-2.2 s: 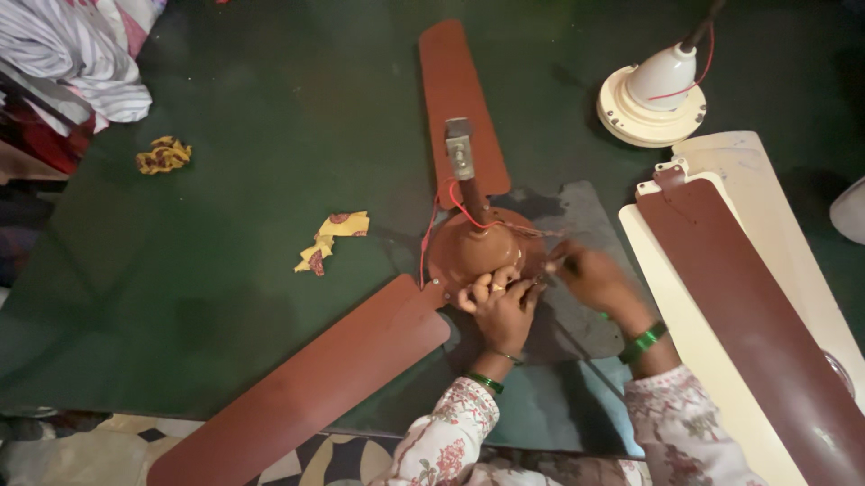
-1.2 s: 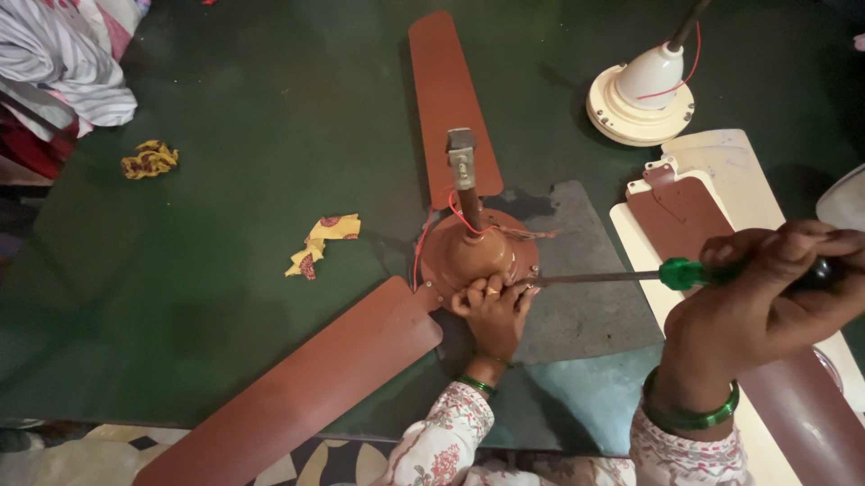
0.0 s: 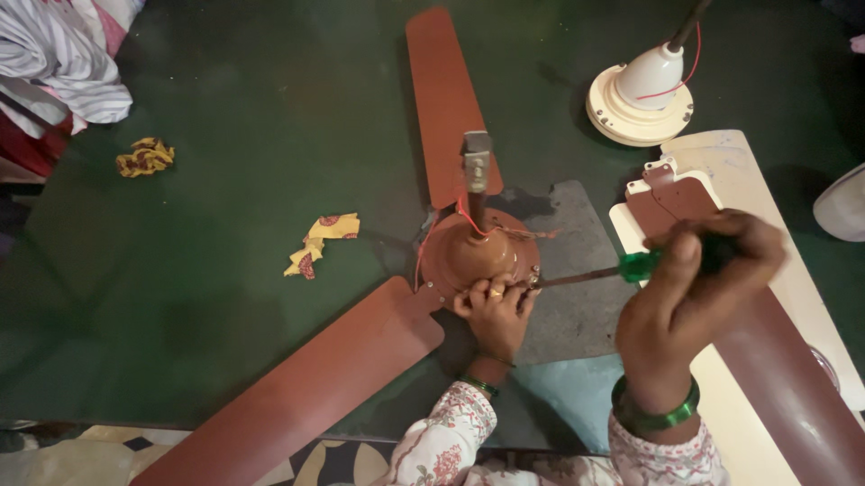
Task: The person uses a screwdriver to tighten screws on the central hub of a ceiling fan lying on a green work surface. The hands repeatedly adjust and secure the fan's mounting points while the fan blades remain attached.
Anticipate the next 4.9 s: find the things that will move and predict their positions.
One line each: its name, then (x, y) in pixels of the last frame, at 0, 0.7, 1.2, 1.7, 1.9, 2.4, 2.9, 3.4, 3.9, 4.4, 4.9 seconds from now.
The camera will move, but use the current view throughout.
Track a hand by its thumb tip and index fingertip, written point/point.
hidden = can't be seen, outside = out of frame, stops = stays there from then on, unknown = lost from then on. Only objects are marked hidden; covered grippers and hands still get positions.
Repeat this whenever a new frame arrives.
green-handled screwdriver: (635, 267) (619, 244) (626, 236) (627, 239) (619, 241) (605, 230) (608, 245) (602, 230) (606, 240) (596, 228) (602, 243)
right hand: (695, 230)/(716, 224) (644, 192)/(690, 200) (684, 179)/(696, 173) (651, 177)/(710, 171) (645, 177)/(692, 160) (670, 184)/(640, 156) (625, 193)/(647, 198) (641, 192)/(639, 155) (611, 185)/(644, 176) (633, 200)/(648, 166) (608, 193)/(644, 179)

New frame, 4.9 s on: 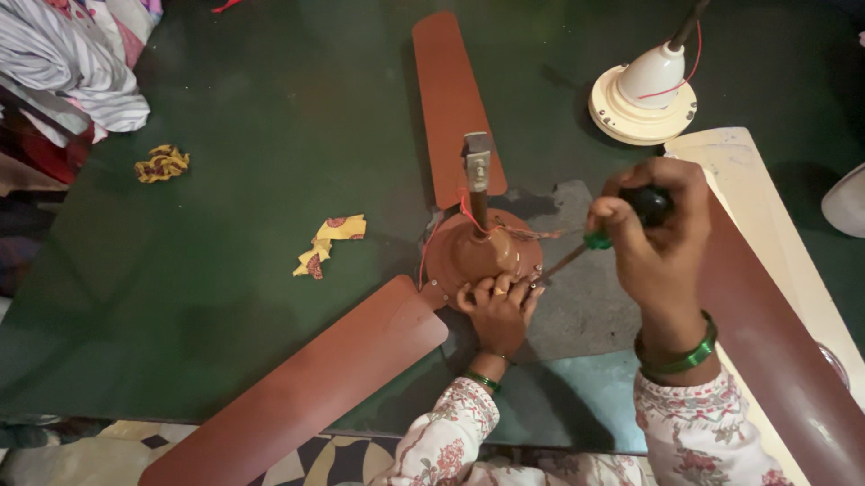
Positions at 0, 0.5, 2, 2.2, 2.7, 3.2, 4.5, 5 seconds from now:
green-handled screwdriver: (599, 239) (584, 233) (586, 225) (581, 242) (592, 237) (591, 251) (596, 245) (574, 258)
right hand: (605, 189)/(639, 175) (591, 197)/(645, 167) (618, 202)/(622, 160) (585, 214)/(630, 183) (631, 208)/(626, 178) (589, 211)/(637, 199) (604, 192)/(636, 187) (567, 219)/(595, 212)

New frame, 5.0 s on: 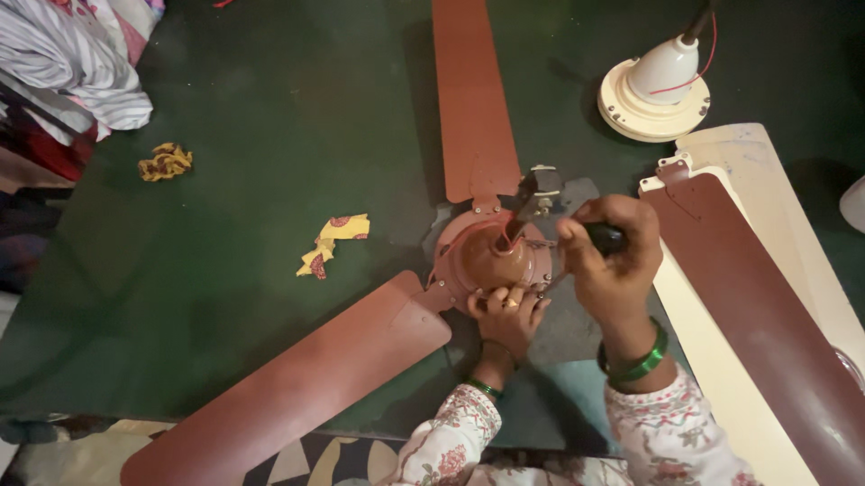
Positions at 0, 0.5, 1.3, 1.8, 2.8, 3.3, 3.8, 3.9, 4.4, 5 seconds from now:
brown ceiling fan: (492, 261) (495, 263) (487, 258) (487, 263) (488, 271) (466, 284) (461, 296) (459, 302) (462, 303) (458, 294)
green-handled screwdriver: (578, 261) (632, 286) (720, 322) (725, 323) (750, 350) (777, 355) (709, 308) (643, 219) (527, 183) (567, 200)
left hand: (544, 299)/(536, 288) (548, 301)/(538, 294) (538, 286)/(532, 280) (507, 313)/(499, 305) (474, 175)/(466, 166) (433, 209)/(436, 218) (448, 264)/(444, 272) (451, 261)/(448, 267) (447, 242)/(442, 240) (450, 270)/(436, 279)
right hand: (571, 221)/(600, 214) (683, 229)/(724, 238) (845, 322)/(800, 330) (804, 289)/(828, 304) (817, 302)/(845, 321) (849, 313)/(855, 326) (706, 225)/(754, 215) (616, 211)/(649, 183) (511, 193)/(523, 166) (546, 209)/(554, 196)

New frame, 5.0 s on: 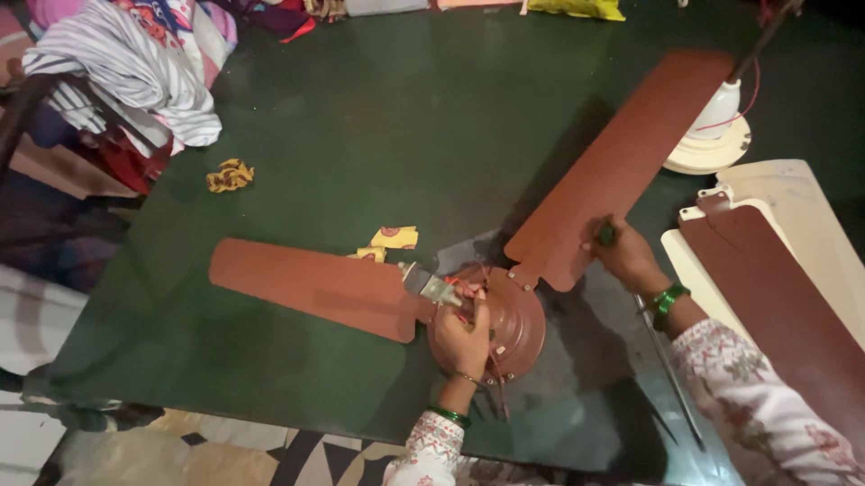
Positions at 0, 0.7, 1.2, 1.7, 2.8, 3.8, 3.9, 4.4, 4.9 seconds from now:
green-handled screwdriver: (604, 236) (668, 317) (801, 315) (670, 286) (648, 283) (621, 251) (619, 253) (629, 275) (617, 255)
left hand: (482, 297)/(467, 305) (503, 306)/(480, 291) (500, 315)/(477, 289) (498, 317)/(479, 290) (546, 372)/(548, 355) (540, 372)/(544, 353) (542, 373)/(544, 353) (542, 379)/(545, 359) (539, 381)/(544, 359)
right hand: (582, 244)/(591, 232) (642, 318)/(653, 311) (860, 280)/(830, 294) (759, 228)/(761, 234) (720, 224)/(728, 235) (647, 175)/(679, 187) (645, 183)/(675, 195) (679, 216)/(683, 239) (697, 170)/(664, 195)

